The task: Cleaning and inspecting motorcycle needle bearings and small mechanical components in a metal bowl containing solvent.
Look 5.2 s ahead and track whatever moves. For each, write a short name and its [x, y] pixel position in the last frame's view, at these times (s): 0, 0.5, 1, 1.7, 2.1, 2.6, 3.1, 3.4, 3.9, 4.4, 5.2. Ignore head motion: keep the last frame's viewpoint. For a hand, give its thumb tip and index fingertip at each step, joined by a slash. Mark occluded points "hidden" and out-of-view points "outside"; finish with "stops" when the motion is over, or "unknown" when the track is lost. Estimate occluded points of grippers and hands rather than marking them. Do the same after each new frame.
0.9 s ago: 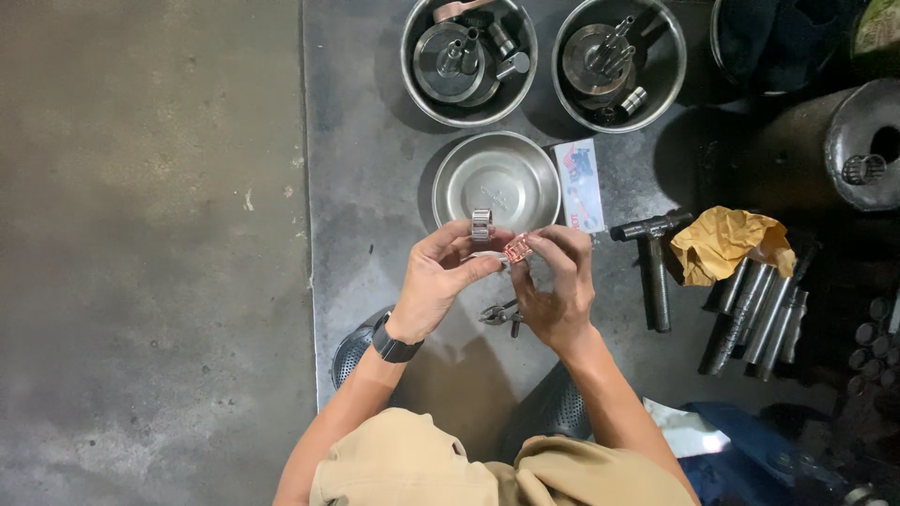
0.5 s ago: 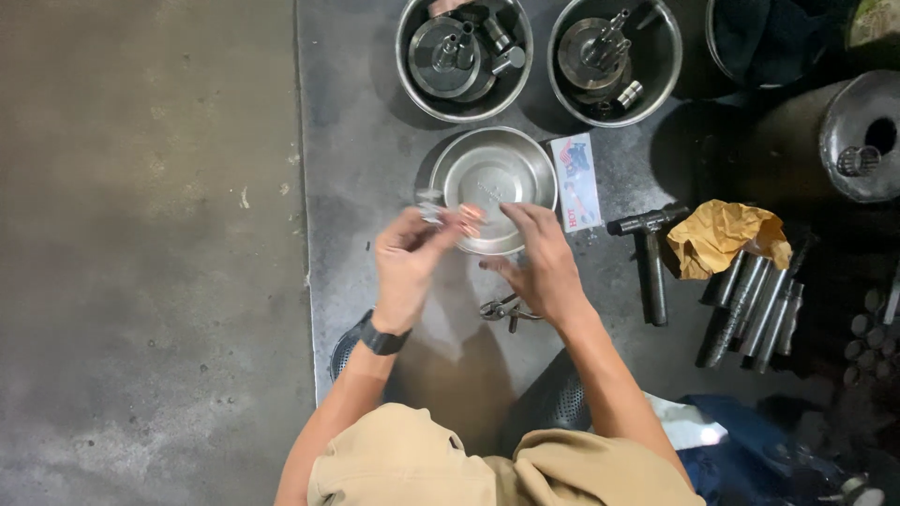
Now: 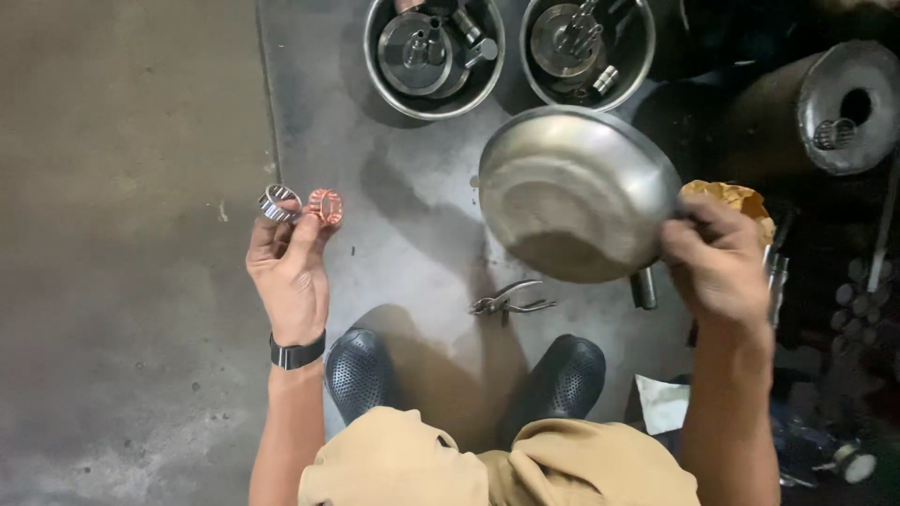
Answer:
silver needle bearing: [280, 204] [355, 223] [462, 208] [430, 169] [430, 169] hidden hidden hidden hidden hidden hidden
copper needle bearing cage: [325, 207] [393, 232] [507, 237] [434, 257] [425, 186] hidden hidden hidden hidden hidden hidden
shallow steel bowl: [579, 194] [458, 188] [458, 192] [458, 192] [458, 192] [458, 192] [458, 192] [458, 192] [458, 192] [458, 192] hidden
metal pliers: [509, 301] [509, 301] [509, 301] [509, 301] [533, 288] hidden hidden hidden hidden hidden hidden
left hand: [308, 220]/[294, 205] [379, 247]/[372, 231] [465, 216]/[464, 206] [441, 223]/[451, 240] [402, 184]/[431, 159] unknown
right hand: [650, 231]/[644, 216] [476, 259]/[465, 245] [494, 245]/[503, 213] [490, 297]/[497, 255] [542, 306]/[543, 282] outside unknown

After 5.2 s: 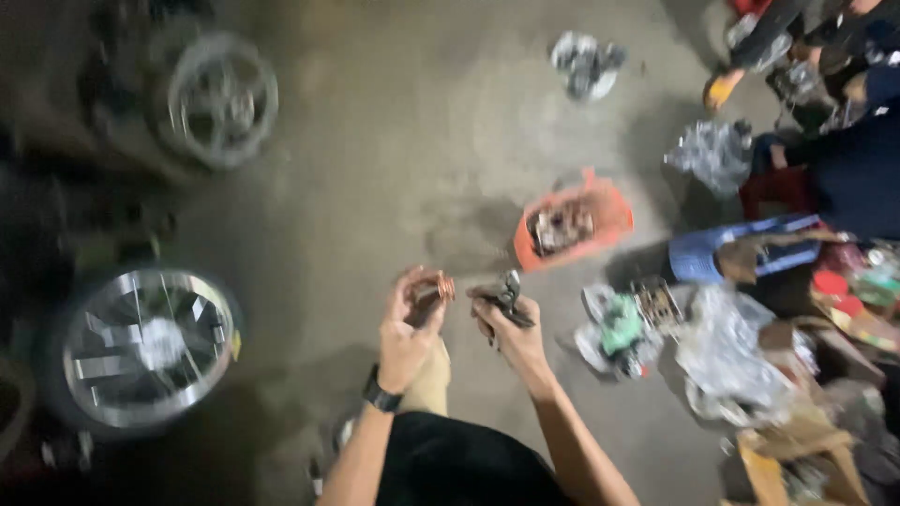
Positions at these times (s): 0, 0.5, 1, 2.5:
copper needle bearing cage: [446, 287] outside outside outside
metal pliers: [506, 299] [512, 0] outside outside
left hand: [442, 305]/[424, 268] outside outside outside
right hand: [478, 307]/[470, 297] [493, 4]/[490, 6] outside outside

